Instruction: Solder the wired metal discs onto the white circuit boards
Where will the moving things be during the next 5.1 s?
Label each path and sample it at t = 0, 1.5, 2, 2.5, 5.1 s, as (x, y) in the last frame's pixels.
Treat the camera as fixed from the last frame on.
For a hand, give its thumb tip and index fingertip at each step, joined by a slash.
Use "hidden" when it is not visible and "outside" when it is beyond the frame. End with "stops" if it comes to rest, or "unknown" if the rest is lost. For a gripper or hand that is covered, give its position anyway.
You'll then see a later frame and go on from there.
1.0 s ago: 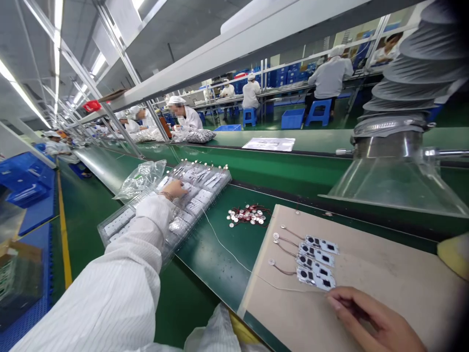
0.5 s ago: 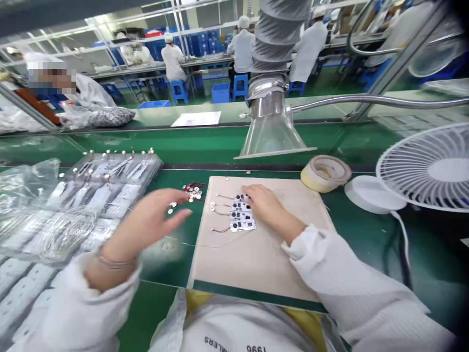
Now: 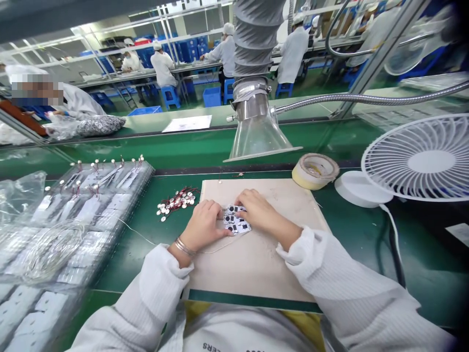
set of white circuit boards with wired discs: (235, 220) (236, 219) (232, 221) (232, 220) (229, 204)
right hand: (237, 213)/(235, 207) (234, 216)/(232, 209) (233, 220)/(231, 214) (233, 216)/(231, 212) (224, 209)/(227, 198)

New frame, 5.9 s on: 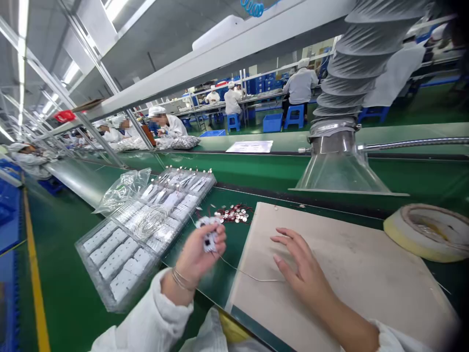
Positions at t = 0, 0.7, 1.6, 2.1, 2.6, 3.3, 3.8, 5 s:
set of white circuit boards with wired discs: (210, 236) (183, 195) (171, 201) (171, 201) (171, 201) hidden hidden hidden
coil of solder wire: (147, 223) (147, 223) (147, 223) (153, 219) (130, 189) (166, 196) stops
left hand: (218, 224)/(219, 219) (190, 197)/(187, 194) (158, 202)/(154, 200) (158, 227)/(153, 224) (153, 194)/(147, 193) (129, 261)/(137, 251) (120, 297)/(146, 262) (115, 303)/(130, 283)
right hand: (277, 254)/(271, 240) (272, 257)/(266, 255) (274, 256)/(269, 259) (275, 257)/(270, 259) stops

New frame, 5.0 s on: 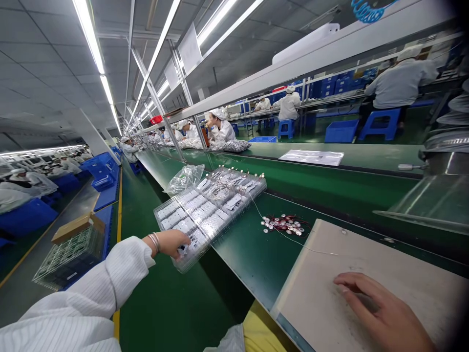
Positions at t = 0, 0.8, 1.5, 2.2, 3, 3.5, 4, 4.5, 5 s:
white circuit board: (186, 246) (344, 261) (405, 307) (390, 294) (392, 276) stops
white circuit board: hidden hidden hidden hidden (389, 302) (384, 294) stops
white circuit board: hidden hidden hidden hidden (390, 321) (390, 321) (381, 318) (376, 308) (377, 309)
white circuit board: hidden hidden (414, 306) (412, 307) (412, 307) (412, 307) (412, 307) (400, 316) (388, 321)
left hand: (178, 261)/(187, 251) (355, 262)/(348, 257) (379, 325)/(403, 310) (362, 291)/(382, 294) (372, 296)/(378, 297) (369, 281)/(369, 281) (362, 271)/(365, 275) (365, 286)/(367, 287) (359, 274)/(355, 274)
right hand: (338, 287)/(335, 286) (380, 289)/(366, 272) (410, 330)/(404, 316) (427, 331)/(416, 327) (415, 305)/(391, 296) (410, 306)/(391, 295) (393, 324)/(388, 326) outside/(399, 344) (388, 348)/outside

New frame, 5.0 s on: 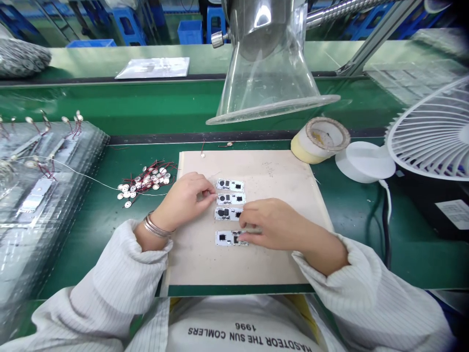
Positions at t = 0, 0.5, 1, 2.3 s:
white circuit board: (231, 198) (231, 198) (231, 198) (234, 189)
white circuit board: (229, 213) (229, 213) (232, 213) (234, 203)
white circuit board: (231, 238) (230, 227) (255, 259) (248, 249)
left hand: (215, 195)/(213, 197) (215, 193)/(213, 195) (225, 205)/(226, 198) (228, 211)/(228, 201)
right hand: (237, 237)/(242, 231) (237, 236)/(240, 226) (242, 260)/(246, 240) (243, 198)/(242, 192)

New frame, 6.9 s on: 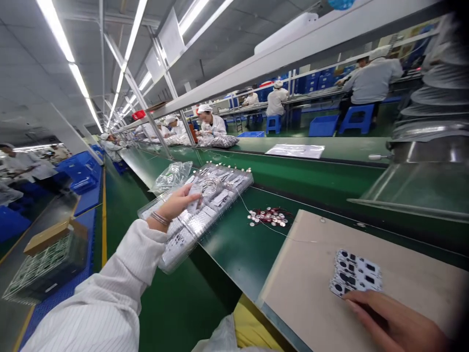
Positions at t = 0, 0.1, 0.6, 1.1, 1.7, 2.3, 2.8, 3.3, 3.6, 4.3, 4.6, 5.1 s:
white circuit board: (358, 262) (358, 262) (360, 261) (362, 260) (347, 255) (334, 250) stops
white circuit board: hidden (350, 290) (391, 304) (377, 300) (344, 281) stops
white circuit board: (195, 194) (234, 203) (387, 262) outside (419, 310) (428, 317) (411, 277) (410, 298) (401, 315) (428, 295) stops
white circuit board: hidden hidden hidden hidden hidden hidden hidden hidden (407, 326) (420, 332) (441, 340) (419, 322)
white circuit board: hidden hidden hidden hidden hidden hidden hidden hidden (415, 339) (414, 337) (404, 322) (396, 323)
white circuit board: hidden hidden hidden hidden hidden hidden hidden hidden (442, 350) outside outside outside
left hand: (203, 194)/(201, 196) (242, 197)/(240, 199) (412, 265)/(397, 251) (406, 331)/(410, 286) (385, 292)/(394, 277) (409, 311)/(427, 302) (404, 280)/(411, 270) (394, 288)/(402, 269) (381, 298)/(395, 290) (394, 326)/(391, 311) (391, 321)/(390, 290) (379, 315)/(383, 311)

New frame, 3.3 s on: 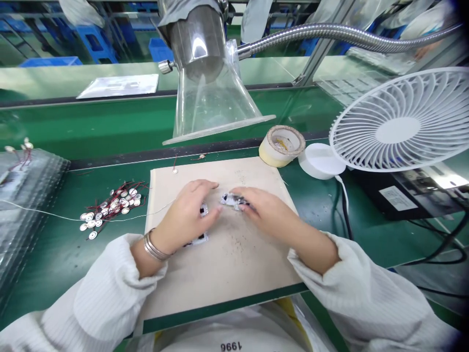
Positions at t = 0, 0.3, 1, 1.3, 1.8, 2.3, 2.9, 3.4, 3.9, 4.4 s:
white circuit board: (233, 200) (233, 213) (239, 189) (239, 189) (239, 189) (230, 196) stops
white circuit board: hidden (236, 220) (240, 217) (247, 211) (239, 213) (237, 211) (228, 208) stops
left hand: (223, 209)/(223, 189) (221, 218)/(226, 205) (231, 227)/(229, 216) (229, 226)/(225, 203) (223, 231)/(225, 224) (209, 203)/(208, 206) (207, 201)/(207, 205) (207, 201)/(207, 204) (208, 201)/(207, 204) (228, 226)/(228, 217)
right hand: (243, 205)/(229, 196) (246, 216)/(230, 214) (242, 223)/(239, 211) (245, 212)/(245, 210) (242, 202)/(237, 204) (235, 197)/(230, 193) (231, 208)/(224, 205) (233, 229)/(232, 221) (247, 239)/(250, 226) (243, 244)/(246, 231)

